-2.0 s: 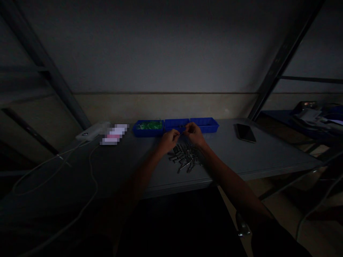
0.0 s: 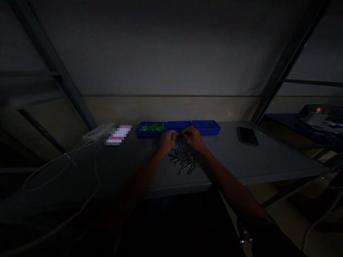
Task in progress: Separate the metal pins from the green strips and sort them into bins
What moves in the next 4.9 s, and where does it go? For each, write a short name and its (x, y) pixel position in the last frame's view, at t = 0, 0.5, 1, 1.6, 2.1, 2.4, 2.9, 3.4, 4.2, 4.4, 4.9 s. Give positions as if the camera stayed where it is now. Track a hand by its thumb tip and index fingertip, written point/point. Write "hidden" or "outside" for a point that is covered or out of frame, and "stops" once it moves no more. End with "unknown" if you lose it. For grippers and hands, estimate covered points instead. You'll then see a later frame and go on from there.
left hand: (176, 134)/(179, 136) (180, 135)/(180, 136) (179, 134)/(179, 135) (182, 139)/(184, 141) (181, 144)/(182, 145) (178, 137)/(178, 139) (173, 138)/(173, 139) (173, 142)/(173, 145) (172, 143)/(174, 146) (172, 144)/(174, 146) (173, 145)/(175, 147)
right hand: (183, 135)/(181, 135) (184, 134)/(183, 136) (186, 131)/(186, 138) (198, 125)/(197, 130) (197, 123)/(199, 126) (182, 139)/(181, 137) (179, 138)/(179, 141) (179, 141)/(180, 145) (189, 147)/(190, 147) (190, 145)/(189, 146) (181, 146)/(179, 148)

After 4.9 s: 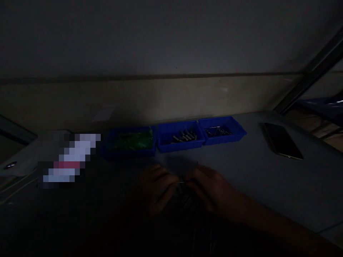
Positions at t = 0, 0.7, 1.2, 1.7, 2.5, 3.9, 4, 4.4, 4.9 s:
small metal pin: (181, 182) (182, 179) (210, 147) hidden hidden hidden hidden hidden hidden
small metal pin: hidden hidden hidden hidden (182, 185) (183, 186) (182, 186) (183, 183) (205, 159)
left hand: (175, 183)/(178, 184) (172, 179)/(174, 183) (174, 180)/(178, 180) (175, 180)/(178, 181) (179, 186)/(182, 187) (178, 189)/(182, 189) (177, 187)/(180, 189) (173, 183)/(176, 187) (174, 181)/(177, 186)
right hand: (189, 185)/(185, 187) (189, 183)/(187, 184) (212, 148)/(211, 148) (201, 173)/(196, 172) (186, 187)/(185, 188) (186, 188)/(189, 196) (185, 189)/(189, 196) (189, 188)/(190, 194) (208, 161)/(210, 168)

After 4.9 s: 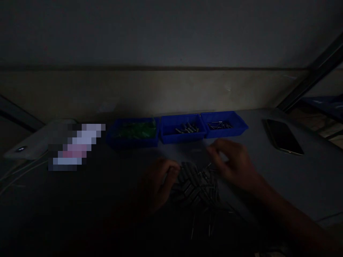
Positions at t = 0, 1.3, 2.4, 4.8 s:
left hand: (175, 167)/(178, 173) (178, 174)/(180, 165) (172, 167)/(175, 171) (176, 199)/(185, 205)
right hand: (209, 148)/(210, 156) (195, 164)/(193, 166) (189, 175)/(187, 174) (200, 165)/(198, 166)

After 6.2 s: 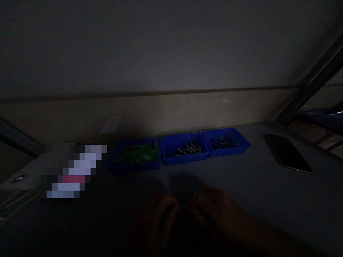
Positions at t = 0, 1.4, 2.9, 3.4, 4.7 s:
left hand: (174, 207)/(178, 209) (175, 204)/(177, 209) (171, 196)/(177, 197) (177, 207)/(180, 200) (171, 202)/(174, 205)
right hand: (190, 211)/(189, 214) (191, 211)/(190, 213) (190, 197)/(188, 182) (188, 207)/(187, 205) (186, 210)/(182, 197)

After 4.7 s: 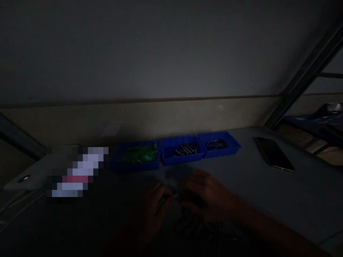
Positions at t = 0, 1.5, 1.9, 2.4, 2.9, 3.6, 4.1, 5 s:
small metal pin: (176, 196) (192, 152) (210, 145) hidden hidden hidden hidden hidden
small metal pin: hidden hidden hidden (172, 192) (173, 195) (174, 193) (192, 161) hidden
left hand: (170, 197)/(172, 201) (174, 207)/(182, 200) (172, 205)/(176, 204) (166, 191)/(171, 197) (169, 200)/(173, 192) (169, 196)/(172, 193) (179, 211)/(180, 203) (168, 194)/(173, 201)
right hand: (183, 204)/(180, 192) (194, 153)/(194, 150) (207, 147)/(208, 141) (181, 197)/(178, 188) (177, 196)/(180, 203) (177, 197)/(176, 196) (194, 165)/(193, 164) (183, 191)/(179, 184)

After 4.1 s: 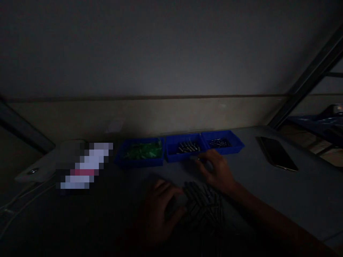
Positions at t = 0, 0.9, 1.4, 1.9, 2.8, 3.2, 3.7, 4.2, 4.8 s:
small metal pin: hidden (178, 189) (178, 187) (177, 190) (178, 190) (175, 190) (179, 187) (190, 164) (189, 164)
left hand: (182, 206)/(184, 198) (172, 189)/(176, 196) (173, 191)/(175, 186) (171, 189)/(175, 190) (173, 191)/(176, 189) (173, 192)/(175, 193) (175, 194)/(176, 183) (188, 166)/(187, 162) (185, 162)/(185, 164)
right hand: (197, 162)/(197, 161) (186, 187)/(182, 180) (182, 191)/(183, 193) (181, 197)/(178, 191) (182, 194)/(179, 191) (180, 198)/(178, 191) (182, 185)/(186, 194) (191, 168)/(189, 163) (195, 169)/(193, 167)

